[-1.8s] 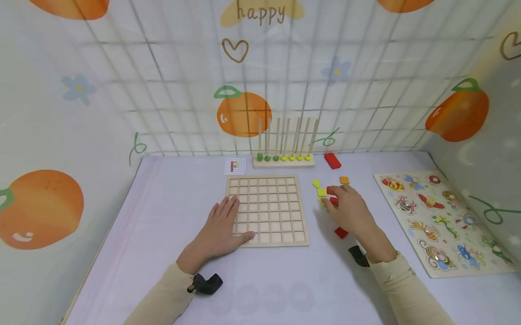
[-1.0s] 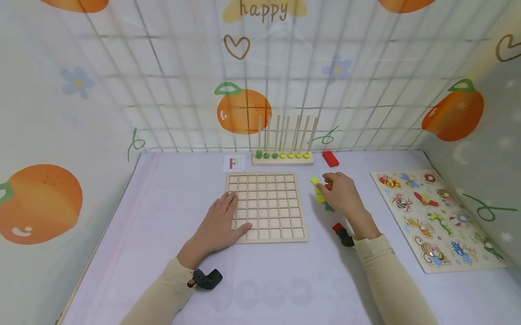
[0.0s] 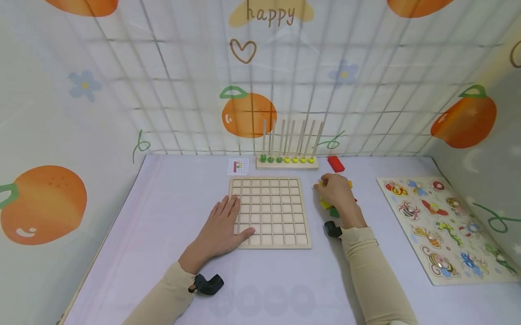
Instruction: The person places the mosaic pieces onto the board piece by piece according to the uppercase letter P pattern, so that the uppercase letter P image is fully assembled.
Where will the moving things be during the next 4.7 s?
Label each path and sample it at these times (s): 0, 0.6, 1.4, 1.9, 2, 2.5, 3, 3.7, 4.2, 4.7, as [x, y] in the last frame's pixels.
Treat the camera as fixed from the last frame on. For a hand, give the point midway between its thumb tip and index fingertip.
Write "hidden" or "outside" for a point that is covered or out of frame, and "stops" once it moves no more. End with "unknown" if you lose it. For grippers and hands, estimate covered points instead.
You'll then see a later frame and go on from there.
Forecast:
yellow square mosaic tile: [320, 183] [319, 184] [309, 181] [293, 182] [291, 183] [280, 188] [276, 189] stops
right hand: [316, 182] [315, 184] [303, 180] [289, 183] [286, 183] [275, 188] stops

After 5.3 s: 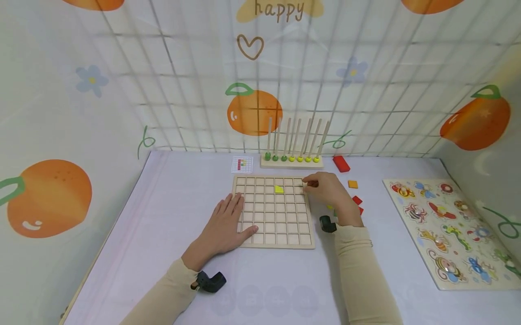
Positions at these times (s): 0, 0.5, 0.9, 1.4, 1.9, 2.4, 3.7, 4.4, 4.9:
orange square mosaic tile: [353, 184] [353, 184] [352, 184] [351, 187] [348, 184] [329, 183] [286, 182] [271, 186] [269, 187]
right hand: [302, 185] [345, 184] [349, 185] [348, 190] [346, 187] [328, 185] [284, 185] [270, 188] [268, 189]

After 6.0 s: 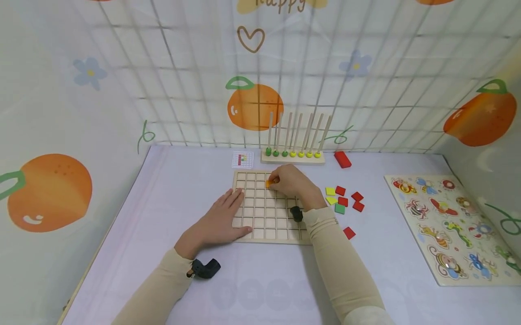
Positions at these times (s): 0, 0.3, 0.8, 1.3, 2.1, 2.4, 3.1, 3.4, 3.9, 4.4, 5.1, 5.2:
red square mosaic tile: [340, 190] [340, 190] [340, 190] [340, 190] [340, 190] [339, 190] [340, 188] [338, 186] [332, 183] [325, 182] [303, 182] [297, 182]
right hand: [267, 185] [266, 185] [285, 180] [329, 182] [343, 193] [340, 193] [340, 191] [339, 189] [334, 186] [329, 186] [305, 184] [299, 184]

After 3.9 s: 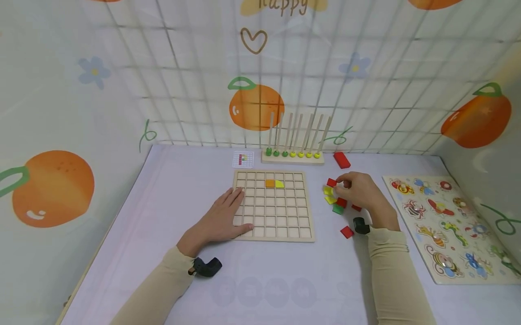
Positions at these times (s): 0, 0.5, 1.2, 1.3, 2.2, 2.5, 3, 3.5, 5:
red square mosaic tile: [331, 182] [325, 182] [303, 181] [297, 181] [259, 182] stops
right hand: [334, 186] [328, 186] [305, 184] [299, 184] [262, 183] [262, 184] [262, 184] [261, 184] [307, 179]

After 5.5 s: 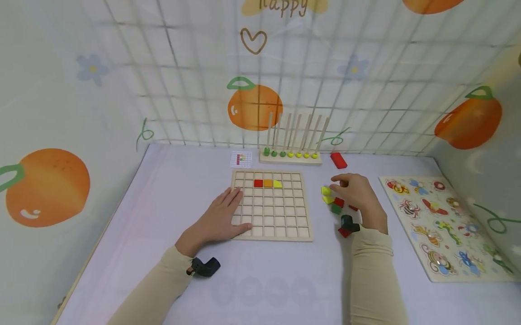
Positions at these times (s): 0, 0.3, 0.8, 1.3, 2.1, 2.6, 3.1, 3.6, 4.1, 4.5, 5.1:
red square mosaic tile: [353, 196] [353, 196] [353, 197] [351, 195] [349, 193] [336, 189] [320, 185] [306, 185] [292, 184] [277, 185] [259, 189]
right hand: [330, 184] [348, 193] [355, 200] [351, 198] [348, 196] [335, 190] [319, 188] [306, 188] [293, 187] [277, 188] [259, 191]

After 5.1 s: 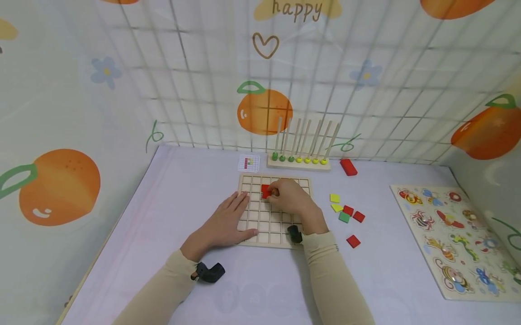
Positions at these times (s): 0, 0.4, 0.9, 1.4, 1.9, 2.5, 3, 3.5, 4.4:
right hand: [266, 195] [264, 196] [264, 197] [263, 197] [271, 193] [297, 193] [330, 202] [360, 215] [357, 219]

